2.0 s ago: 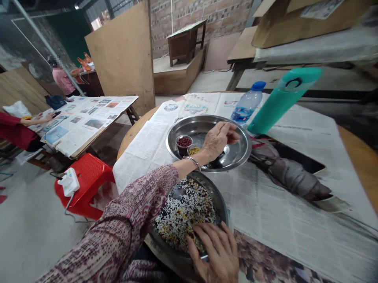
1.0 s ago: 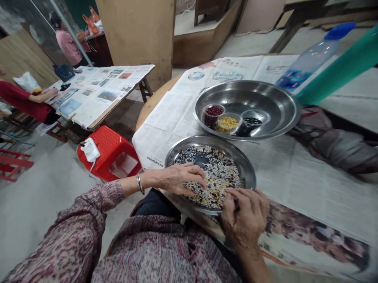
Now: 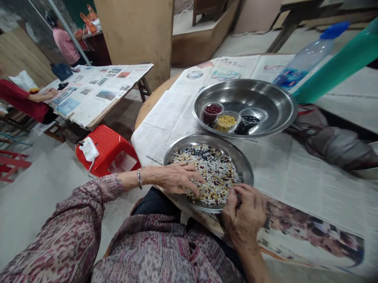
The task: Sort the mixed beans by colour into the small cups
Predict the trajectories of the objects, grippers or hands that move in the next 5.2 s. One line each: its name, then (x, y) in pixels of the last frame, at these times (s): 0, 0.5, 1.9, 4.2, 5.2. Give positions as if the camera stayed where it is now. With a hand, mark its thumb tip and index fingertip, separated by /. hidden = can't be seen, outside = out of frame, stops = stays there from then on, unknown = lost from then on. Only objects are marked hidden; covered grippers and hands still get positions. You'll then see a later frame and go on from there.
left hand: (188, 192)/(195, 197) (203, 173)/(215, 169) (210, 167)/(215, 166) (223, 181)/(228, 185) unknown
right hand: (229, 192)/(228, 190) (231, 193)/(231, 189) (229, 191)/(232, 186) stops

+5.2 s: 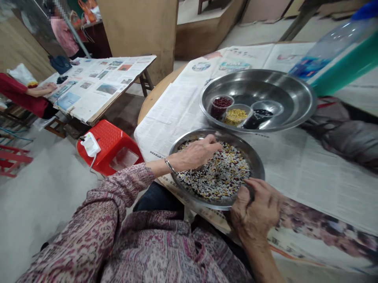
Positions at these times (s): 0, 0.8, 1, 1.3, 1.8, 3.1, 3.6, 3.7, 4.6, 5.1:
right hand: (240, 188)/(242, 180) (239, 188)/(239, 180) (239, 188)/(240, 180) (240, 188)/(240, 180) (237, 188)/(236, 180) (236, 189)/(233, 183) (236, 189)/(230, 184) (235, 189)/(229, 185) (234, 190)/(229, 188) (215, 156)/(222, 145)

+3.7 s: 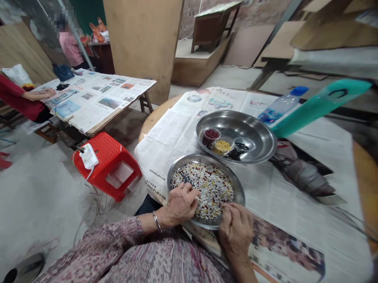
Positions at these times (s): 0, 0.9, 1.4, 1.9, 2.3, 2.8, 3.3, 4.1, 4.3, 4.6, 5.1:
left hand: (196, 200)/(199, 198) (200, 205)/(195, 206) (202, 213)/(193, 214) (202, 212)/(193, 213) (201, 212)/(193, 213) (200, 209)/(194, 211) stops
right hand: (225, 210)/(220, 206) (225, 212)/(220, 209) (209, 179)/(215, 170) (202, 206)/(196, 199) (194, 192)/(189, 187) (187, 185)/(182, 183) (217, 192)/(217, 190) (205, 190)/(199, 183) (193, 187)/(186, 184) (215, 201)/(208, 197) (223, 188)/(212, 181)

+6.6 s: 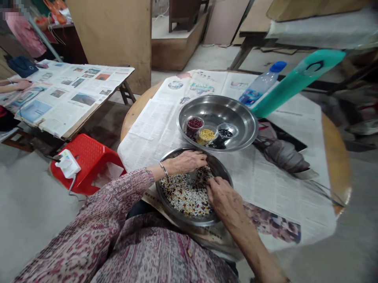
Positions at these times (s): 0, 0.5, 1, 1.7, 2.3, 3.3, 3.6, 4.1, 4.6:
left hand: (200, 165)/(204, 166) (180, 173)/(180, 175) (189, 166)/(191, 166) (181, 189)/(183, 190) (181, 187)/(183, 187) (175, 187)/(184, 187) (177, 186)/(184, 186) (181, 188)/(184, 186) (185, 167)/(195, 166)
right hand: (209, 185)/(207, 187) (203, 177)/(200, 173) (205, 185)/(204, 188) (201, 183)/(197, 181) (193, 170)/(189, 169) (211, 190)/(209, 183) (211, 187)/(210, 182) (209, 188)/(210, 187) (210, 187)/(209, 184)

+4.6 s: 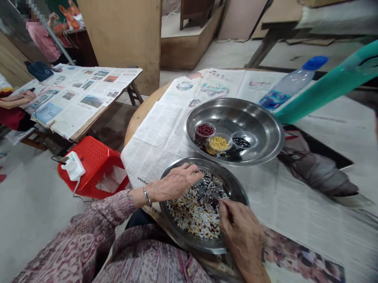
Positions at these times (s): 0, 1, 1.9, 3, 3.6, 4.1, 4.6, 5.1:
small handful of mixed beans: hidden hidden hidden (182, 186) (190, 189) (197, 191) (183, 195) (187, 196)
left hand: (191, 179)/(203, 179) (196, 180)/(194, 178) (203, 185)/(208, 176) (192, 189)/(196, 186) (195, 190)/(194, 183) (198, 177)/(205, 179) (184, 180)/(185, 186) (186, 182)/(194, 186)
right hand: (220, 206)/(219, 201) (219, 201)/(217, 195) (223, 210)/(221, 205) (213, 186)/(208, 171) (214, 186)/(211, 187) (201, 192)/(198, 186) (219, 188)/(214, 178) (217, 187)/(216, 187)

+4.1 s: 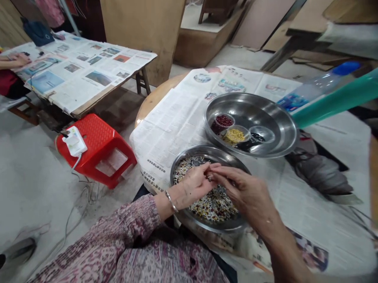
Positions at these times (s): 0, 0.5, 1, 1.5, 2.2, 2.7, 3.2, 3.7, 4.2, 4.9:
small handful of mixed beans: (209, 176) (195, 178) (198, 180) hidden hidden hidden hidden hidden hidden hidden
left hand: (211, 163)/(219, 165) (197, 165)/(200, 168) (197, 167)/(208, 170) unknown
right hand: (219, 174)/(213, 170) (228, 176)/(222, 168) (225, 176)/(223, 176) (226, 174)/(220, 170) (222, 174)/(219, 171) (214, 173)/(213, 175) (230, 186)/(226, 186) (225, 187)/(220, 186) (224, 186)/(219, 185) (229, 183)/(227, 175)

